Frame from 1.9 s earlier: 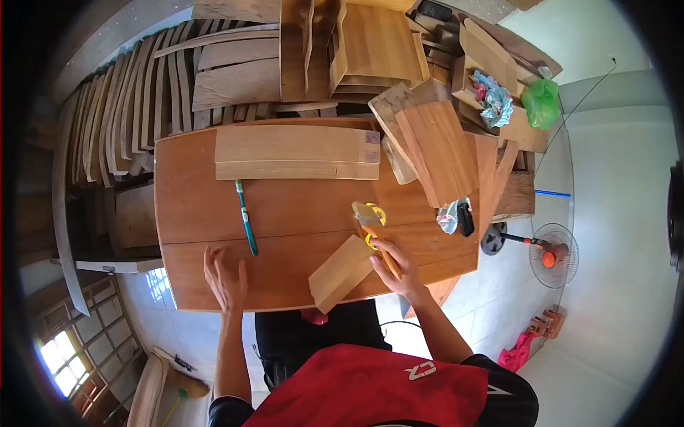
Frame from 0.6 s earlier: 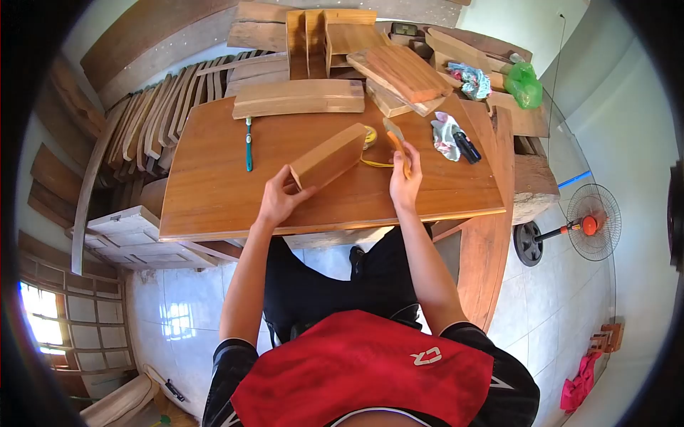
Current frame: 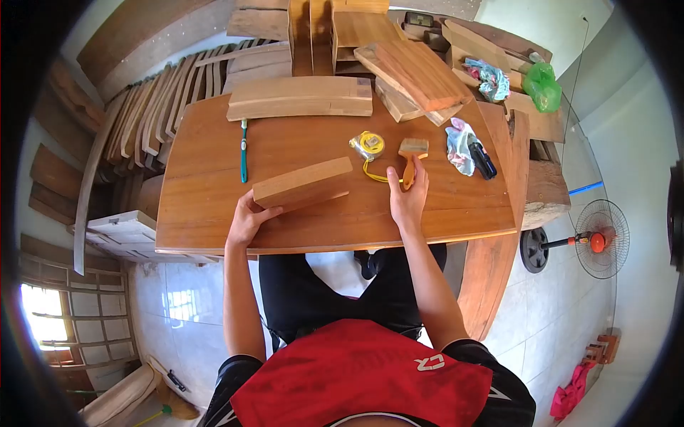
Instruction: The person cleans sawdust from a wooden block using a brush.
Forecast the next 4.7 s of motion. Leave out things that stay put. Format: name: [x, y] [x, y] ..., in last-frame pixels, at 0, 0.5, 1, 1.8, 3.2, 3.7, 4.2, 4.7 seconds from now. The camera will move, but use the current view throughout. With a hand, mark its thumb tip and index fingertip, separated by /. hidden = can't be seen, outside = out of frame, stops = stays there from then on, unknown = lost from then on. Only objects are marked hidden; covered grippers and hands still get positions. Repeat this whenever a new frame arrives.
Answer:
smooth wooden block: [303, 185] [294, 186] [255, 201] [302, 195] [301, 197] [302, 198] stops
teal toothbrush: [244, 151] [244, 151] [243, 154] [339, 204] [338, 186] [354, 181] [328, 202] [335, 203]
left hand: [281, 210]/[279, 190] [283, 213]/[281, 187] [281, 214]/[276, 191] [277, 215]/[275, 186] [308, 221]/[298, 184] [307, 220]/[299, 187] [306, 220]/[299, 190] [305, 215]/[298, 202]
right hand: [391, 170]/[414, 157] [279, 133]/[283, 127] [239, 154]/[245, 150] [346, 223]/[348, 210] [343, 209]/[345, 203] [350, 209]/[353, 203] [337, 219]/[342, 212] [345, 219]/[346, 209]

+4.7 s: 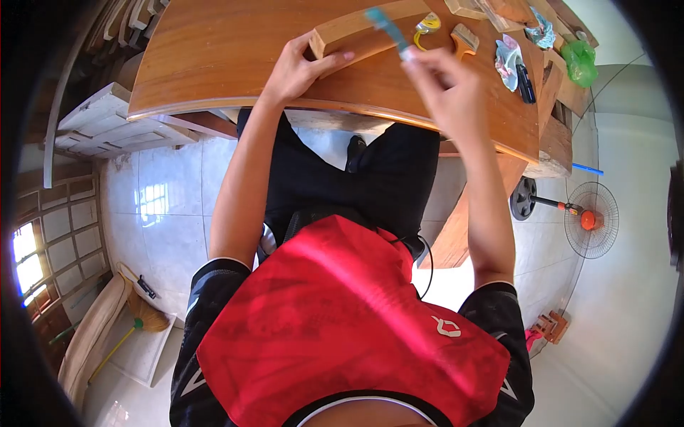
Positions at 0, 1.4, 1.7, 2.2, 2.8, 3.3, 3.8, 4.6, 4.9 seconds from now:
smooth wooden block: [369, 29] [370, 33] [370, 34] [371, 34] [369, 35] [363, 37] [374, 36] [360, 40] [364, 41]
teal toothbrush: [402, 45] [409, 40] [404, 45] [422, 41] [425, 39] [432, 30] [401, 39] [433, 89] [433, 89]
reddish wooden board: [507, 11] [507, 11] [507, 11] [507, 11] [507, 11] [507, 11] [507, 11] [507, 11] outside
left hand: [350, 55]/[337, 44] [349, 56]/[348, 39] [349, 55]/[346, 38] [349, 55]/[344, 39] [350, 57]/[343, 41] [349, 58]/[344, 42] [350, 62]/[344, 32] [338, 64]/[332, 42] [335, 61]/[338, 38]
right hand: [413, 63]/[413, 55] [415, 65]/[414, 56] [418, 65]/[419, 52] [425, 64]/[425, 48] [428, 65]/[427, 47] [430, 65]/[429, 43] [417, 60]/[413, 41] [493, 23]/[519, 18] outside

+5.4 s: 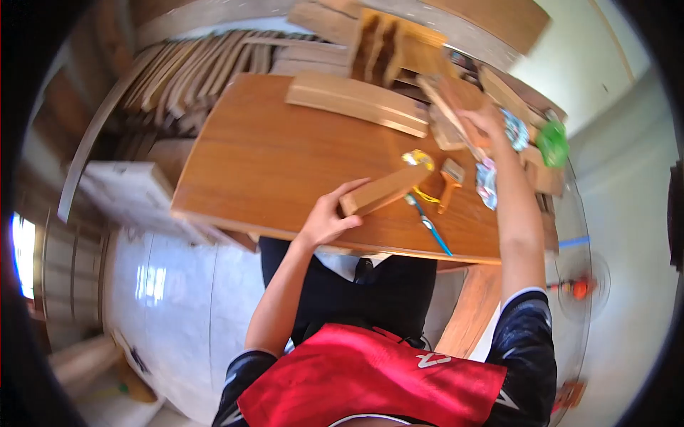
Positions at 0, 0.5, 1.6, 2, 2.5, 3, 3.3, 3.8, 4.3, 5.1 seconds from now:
reddish wooden board: [462, 107] [437, 77] [234, 104] [239, 110] [249, 116] stops
rough pale wooden plank: [444, 107] [444, 107] [444, 107] [451, 107] [363, 107] [256, 111] [231, 105] [230, 97] [217, 130] [217, 130]
small greyish wood block: hidden hidden hidden hidden hidden hidden [455, 121] [447, 116] [417, 106] [221, 88]
left hand: [365, 222]/[364, 179] [316, 171]/[317, 155] [252, 114]/[227, 99] [258, 110]/[230, 98] [335, 133]/[343, 68] [269, 123]/[249, 82] [246, 106]/[230, 79] [279, 100]/[263, 70] [338, 148]/[339, 86] [235, 102]/[207, 86]
right hand: [455, 112]/[481, 98] [438, 92]/[449, 67] [402, 109]/[410, 83] [458, 134]/[471, 105] [417, 139]/[402, 88] [408, 124]/[407, 84] [461, 147]/[470, 124] [449, 134]/[465, 108] [442, 134]/[431, 85] [445, 147]/[463, 122]

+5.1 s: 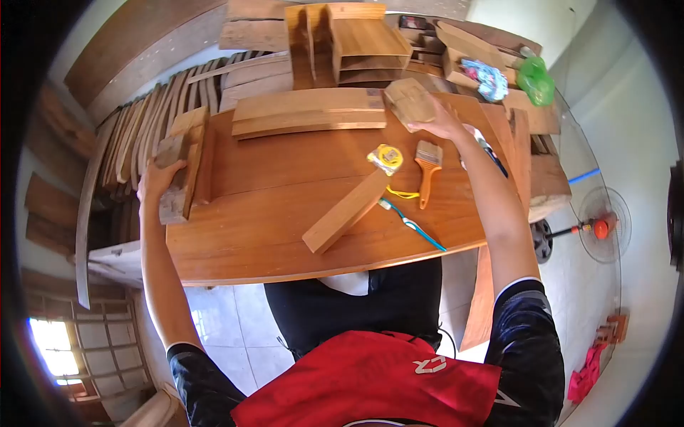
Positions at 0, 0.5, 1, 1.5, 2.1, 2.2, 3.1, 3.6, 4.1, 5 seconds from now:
smooth wooden block: [346, 210] [346, 210] [346, 210] [346, 210] [348, 206] [346, 205] [348, 204] [347, 206] [350, 198] [355, 196]
teal toothbrush: [410, 224] [410, 224] [410, 224] [410, 224] [425, 210] [429, 202] [383, 222] [359, 259] [371, 237] [393, 216]
small greyish wood block: [168, 155] [164, 160] [166, 173] [168, 186] stops
thick pale wood block: [410, 102] [412, 89] [172, 131] [172, 147] stops
left hand: [183, 164]/[156, 156] [177, 161]/[141, 152] [184, 180]/[144, 178] [188, 253]/[165, 232] [335, 235]/[318, 207] [335, 235]/[323, 214] [338, 237]/[328, 228] [338, 240]/[327, 228] [344, 230]/[340, 205] [337, 229]/[328, 216]
right hand: [412, 128]/[426, 92] [412, 95]/[427, 77] [184, 157]/[180, 103] [213, 126]/[218, 83] [427, 225]/[431, 218] [426, 225]/[430, 217] [398, 245]/[399, 236] [386, 272]/[379, 252] [400, 248]/[394, 231] [399, 243]/[397, 222]

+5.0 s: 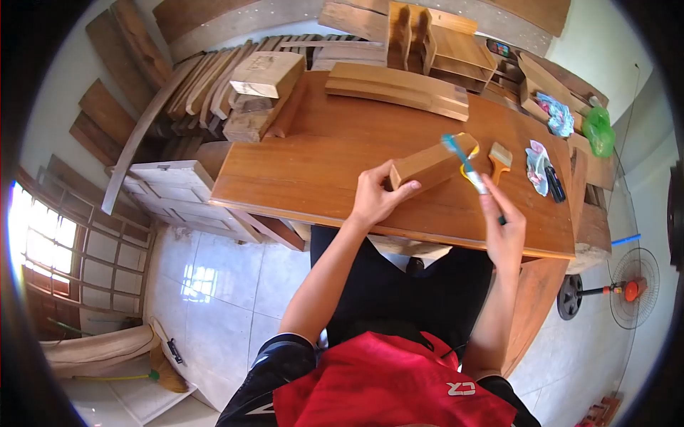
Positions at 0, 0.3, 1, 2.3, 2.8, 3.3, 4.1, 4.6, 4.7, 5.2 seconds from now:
smooth wooden block: [433, 163] [431, 165] [435, 165] [426, 169] [426, 169] [426, 169] [430, 167] [434, 168] [432, 167] [429, 137]
teal toothbrush: [473, 176] [483, 175] [428, 196] hidden [457, 158] [465, 194] [459, 189] [466, 183] [449, 196] [467, 124]
right hand: [476, 200]/[477, 182] [480, 200]/[481, 183] [459, 206]/[458, 186] unknown

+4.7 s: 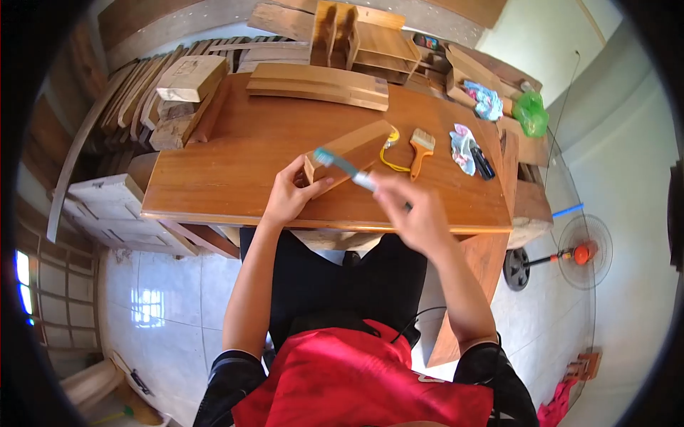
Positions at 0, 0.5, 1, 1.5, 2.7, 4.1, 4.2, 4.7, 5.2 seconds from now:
smooth wooden block: [348, 156] [343, 127] [353, 109] [347, 110] [346, 108] [354, 108] [354, 108] [350, 113] [346, 108]
teal toothbrush: [360, 178] [374, 112] [396, 96] [365, 116] [356, 121] [382, 107] [379, 111] [366, 116] [368, 115]
left hand: [329, 180]/[323, 165] [334, 134]/[325, 113] [344, 122]/[339, 104] [332, 124]/[328, 110] [336, 122]/[330, 112] [304, 252]/[355, 184] [312, 200]/[339, 130] [336, 137]/[336, 107] [335, 127]/[329, 113]
right hand: [387, 190]/[383, 176] [390, 121]/[384, 110] [398, 113]/[395, 100] [383, 121]/[379, 108] [378, 123]/[376, 109] [391, 119]/[388, 110] [389, 122]/[387, 113] [384, 123]/[382, 112] [378, 122]/[378, 112]

